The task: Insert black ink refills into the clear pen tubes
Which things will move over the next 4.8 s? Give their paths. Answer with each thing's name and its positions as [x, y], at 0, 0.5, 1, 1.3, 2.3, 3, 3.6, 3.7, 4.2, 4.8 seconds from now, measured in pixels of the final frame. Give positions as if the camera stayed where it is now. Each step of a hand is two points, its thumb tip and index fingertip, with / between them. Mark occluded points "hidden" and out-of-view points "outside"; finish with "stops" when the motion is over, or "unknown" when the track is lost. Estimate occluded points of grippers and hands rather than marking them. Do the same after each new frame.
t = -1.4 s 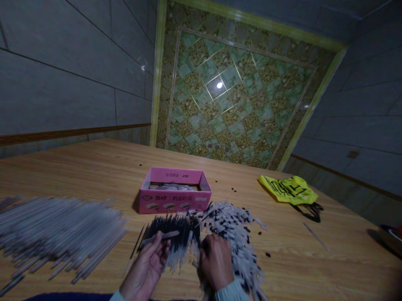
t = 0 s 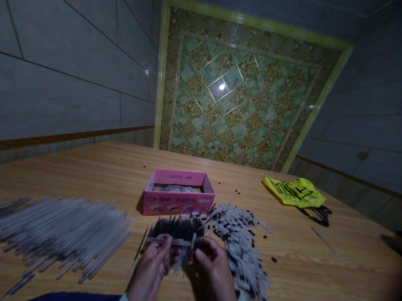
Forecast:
left hand: [176, 241]/[170, 239] [177, 242]/[171, 239] [178, 242]/[173, 243] [179, 243]/[175, 245] [178, 241]/[173, 243] [178, 242]/[173, 242] [177, 241]/[172, 241] [177, 241]/[173, 241] [173, 240]/[174, 230] [175, 241]/[174, 235]
right hand: [197, 253]/[197, 244] [197, 252]/[198, 245] [196, 252]/[196, 248] [196, 251]/[197, 248] [197, 249]/[196, 262] [195, 250]/[195, 270] [193, 252]/[193, 267] [191, 254]/[192, 268] [214, 243]/[213, 250] [209, 272]/[207, 267]

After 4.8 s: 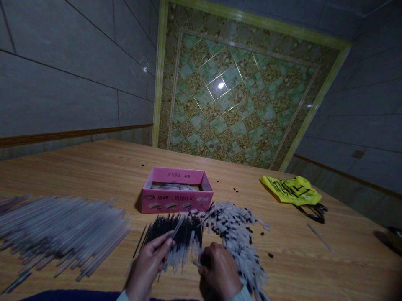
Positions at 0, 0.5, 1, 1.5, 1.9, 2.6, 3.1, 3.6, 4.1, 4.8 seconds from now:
clear pen tube: [172, 237] [172, 237] [172, 237] [172, 236] [176, 247] [181, 252] [180, 254] [181, 254] [182, 254] [185, 237]
left hand: [173, 239]/[172, 232] [173, 237]/[173, 232] [173, 238]/[172, 232] [174, 240]/[174, 235] [178, 247]/[181, 246] [183, 251]/[183, 257] [179, 255]/[181, 264] [178, 254]/[184, 259] [179, 254]/[185, 258] [120, 248]/[123, 247]
right hand: [207, 268]/[205, 263] [216, 240]/[215, 240] [207, 252]/[206, 253] unknown

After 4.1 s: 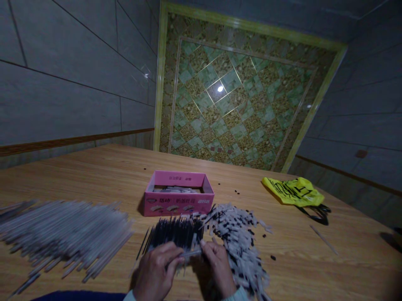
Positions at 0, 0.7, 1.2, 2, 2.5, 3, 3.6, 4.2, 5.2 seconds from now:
clear pen tube: [184, 255] [187, 238] [195, 202] hidden hidden hidden hidden hidden hidden
clear pen tube: hidden [124, 252] [129, 249] [169, 237] [169, 236] [163, 233] [159, 231] [162, 234] [160, 227]
black ink refill: hidden hidden hidden hidden hidden [209, 239] [200, 240] [200, 240] hidden
left hand: [181, 255]/[187, 260] [124, 250]/[127, 249] [129, 247]/[133, 248] [169, 236]/[168, 232] [168, 236]/[168, 231] [158, 232]/[160, 227] [154, 233]/[154, 229] [157, 234]/[157, 229] [153, 233]/[154, 230]
right hand: [203, 241]/[208, 260] [209, 235]/[212, 254] [206, 208]/[207, 206] [213, 223]/[212, 221] [205, 254]/[207, 254] [213, 235]/[213, 235] [216, 243]/[216, 246] [215, 242]/[214, 244] [217, 237]/[211, 227]

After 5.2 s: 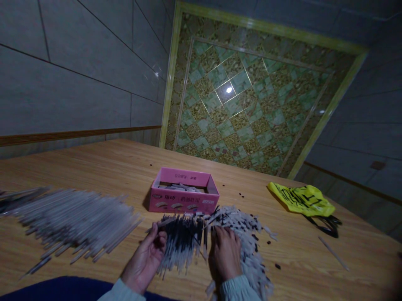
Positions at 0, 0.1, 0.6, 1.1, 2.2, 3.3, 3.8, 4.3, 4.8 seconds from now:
clear pen tube: [164, 223] [164, 224] [165, 224] [165, 225] [170, 230] [174, 235] stops
left hand: [157, 229]/[159, 226] [159, 230]/[160, 226] [160, 230]/[161, 226] [160, 230]/[161, 226] [168, 232]/[167, 228] [174, 233]/[173, 232] stops
right hand: [220, 239]/[215, 228] [220, 242]/[214, 227] [218, 242]/[214, 243] [217, 247]/[212, 241] unknown

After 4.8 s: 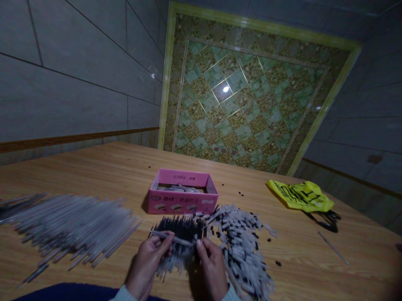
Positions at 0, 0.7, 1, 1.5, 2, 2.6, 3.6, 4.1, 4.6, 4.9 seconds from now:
clear pen tube: [173, 239] [173, 240] [173, 239] [173, 239] [162, 230] [160, 234] [169, 225] [170, 234] [169, 231] [169, 230]
left hand: [174, 235]/[173, 235] [174, 234]/[173, 238] [173, 234]/[172, 236] [174, 236]/[172, 231] [167, 232]/[167, 227] [162, 231]/[163, 224] [172, 225]/[173, 220] [174, 232]/[174, 224] stops
right hand: [198, 242]/[196, 255] [196, 243]/[197, 258] [195, 245]/[194, 258] [193, 245]/[193, 265] [203, 237]/[200, 250] [202, 253]/[198, 246] [223, 244]/[221, 241] [214, 238]/[211, 226] [206, 239]/[202, 233] [198, 245]/[196, 230]

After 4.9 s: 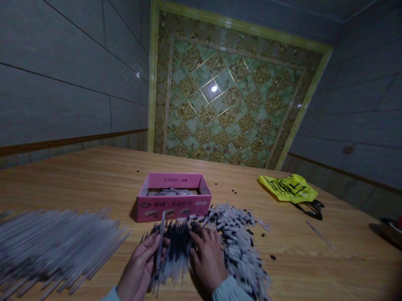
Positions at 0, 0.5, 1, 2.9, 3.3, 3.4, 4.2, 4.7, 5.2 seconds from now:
clear pen tube: [161, 239] [162, 240] [162, 241] [178, 248] [176, 251] [176, 252] [176, 258] [195, 232] [188, 232]
left hand: [164, 239]/[165, 230] [165, 239]/[166, 231] [165, 241]/[166, 232] [170, 254]/[178, 249] [169, 255]/[177, 250] [169, 257]/[176, 254] [165, 259]/[179, 257] [128, 235]/[125, 231] [115, 233]/[104, 221]
right hand: [194, 250]/[190, 234] [201, 251]/[193, 239] [201, 248]/[193, 240] [198, 241]/[198, 237] unknown

